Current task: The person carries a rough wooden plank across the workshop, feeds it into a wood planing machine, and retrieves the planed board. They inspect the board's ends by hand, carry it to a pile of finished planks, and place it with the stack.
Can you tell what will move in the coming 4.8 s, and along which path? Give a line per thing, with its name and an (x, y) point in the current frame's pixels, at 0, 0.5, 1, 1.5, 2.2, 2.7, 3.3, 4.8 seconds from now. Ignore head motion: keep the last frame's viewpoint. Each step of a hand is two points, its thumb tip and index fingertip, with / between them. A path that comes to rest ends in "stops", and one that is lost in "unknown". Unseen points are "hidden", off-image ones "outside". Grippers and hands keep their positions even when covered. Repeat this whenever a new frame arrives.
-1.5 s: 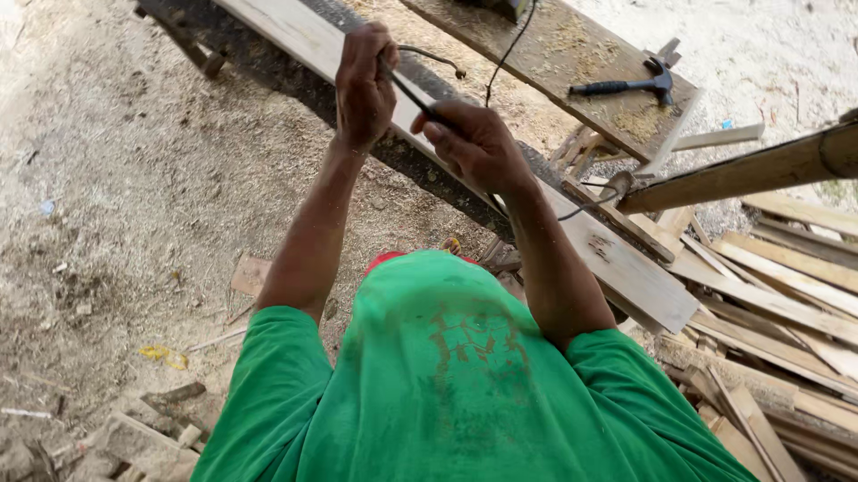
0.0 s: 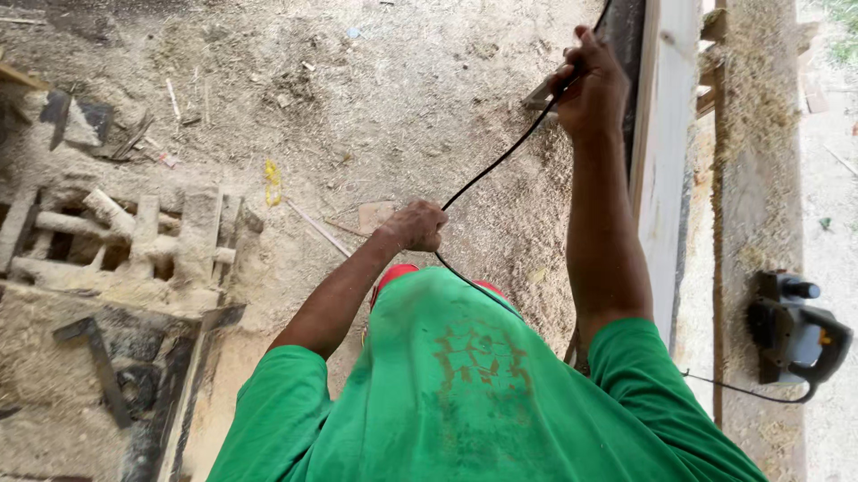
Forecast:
black power cord with plug: (503, 158) (599, 90) (635, 80) (646, 156) (642, 151) (620, 77) hidden hidden
left hand: (434, 233)/(434, 231) (519, 59)/(515, 48) outside outside outside outside outside outside
right hand: (586, 41)/(573, 38) outside outside outside outside outside outside outside

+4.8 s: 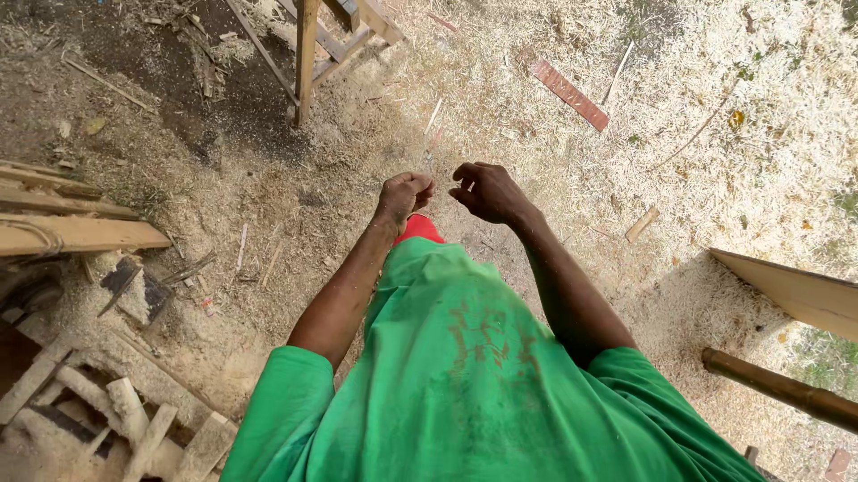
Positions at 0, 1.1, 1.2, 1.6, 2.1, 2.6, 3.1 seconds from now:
left hand: (430, 177)/(431, 185) outside/(421, 4) outside outside outside outside outside
right hand: (452, 191)/(457, 178) outside outside outside outside outside outside

